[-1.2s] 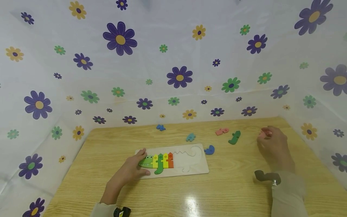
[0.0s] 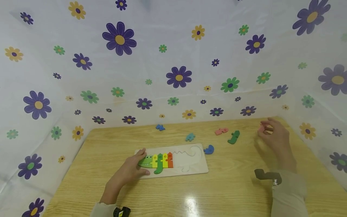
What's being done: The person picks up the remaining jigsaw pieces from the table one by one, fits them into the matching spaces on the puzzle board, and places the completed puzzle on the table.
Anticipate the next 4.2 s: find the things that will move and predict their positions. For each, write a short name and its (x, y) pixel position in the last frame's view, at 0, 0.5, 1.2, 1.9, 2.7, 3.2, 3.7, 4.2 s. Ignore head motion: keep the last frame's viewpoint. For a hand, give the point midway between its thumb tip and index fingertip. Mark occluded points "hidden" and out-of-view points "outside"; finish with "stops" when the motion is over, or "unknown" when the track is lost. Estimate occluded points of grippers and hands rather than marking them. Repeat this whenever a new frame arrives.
light pink puzzle piece: (262, 129) (261, 127) (258, 127) (252, 128) (247, 130) (245, 130) (240, 130) (235, 132)
right hand: (260, 125) (259, 124) (255, 124) (249, 126) (245, 126) (243, 126) (237, 128) (232, 130)

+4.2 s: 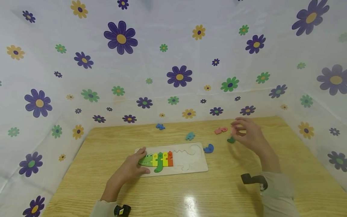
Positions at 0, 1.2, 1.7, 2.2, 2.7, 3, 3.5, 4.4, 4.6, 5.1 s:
light pink puzzle piece: (234, 131) (224, 135) (220, 135) (217, 136) (213, 138) (210, 140) (206, 140) (201, 143) (198, 144) (194, 146)
right hand: (231, 129) (221, 133) (217, 134) (215, 135) (210, 137) (208, 138) (204, 139) (198, 141) (196, 142) (193, 144)

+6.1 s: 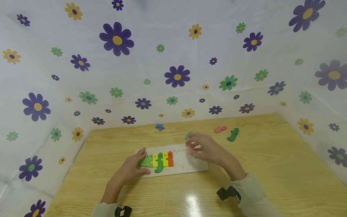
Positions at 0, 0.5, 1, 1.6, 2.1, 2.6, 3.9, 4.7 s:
light pink puzzle piece: (190, 149) (187, 151) (184, 152) (181, 154) (179, 157) (178, 158) stops
right hand: (188, 148) (186, 149) (183, 151) (181, 154) (178, 155) (177, 157) (175, 160) (175, 160)

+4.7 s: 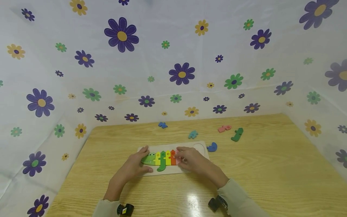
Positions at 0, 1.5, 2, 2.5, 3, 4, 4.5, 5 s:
right hand: (178, 159) (179, 149) (188, 135) (196, 130) (202, 127) (209, 124) (211, 125) (213, 127)

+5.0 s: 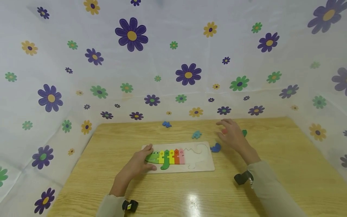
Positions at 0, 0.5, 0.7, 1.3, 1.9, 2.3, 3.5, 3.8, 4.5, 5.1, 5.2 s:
salmon pink puzzle piece: (225, 131) (225, 131) (225, 131) (228, 130) (226, 131) (226, 130) (226, 128) (227, 129) (229, 129) (233, 128) (233, 127)
right hand: (217, 128) (221, 127) (222, 127) (223, 129) (224, 130) (223, 131) (223, 128) (224, 129) (227, 129) (230, 128) (230, 128)

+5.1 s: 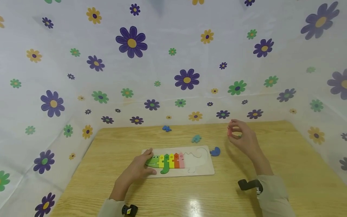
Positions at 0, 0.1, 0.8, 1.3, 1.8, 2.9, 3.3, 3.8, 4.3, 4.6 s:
salmon pink puzzle piece: (230, 131) (230, 130) (231, 128) (228, 128) (227, 130) (222, 134) (219, 135) (217, 137) (213, 139) (211, 140)
right hand: (228, 131) (229, 131) (229, 128) (226, 129) (224, 130) (220, 135) (218, 136) (215, 138) (212, 140) (210, 142)

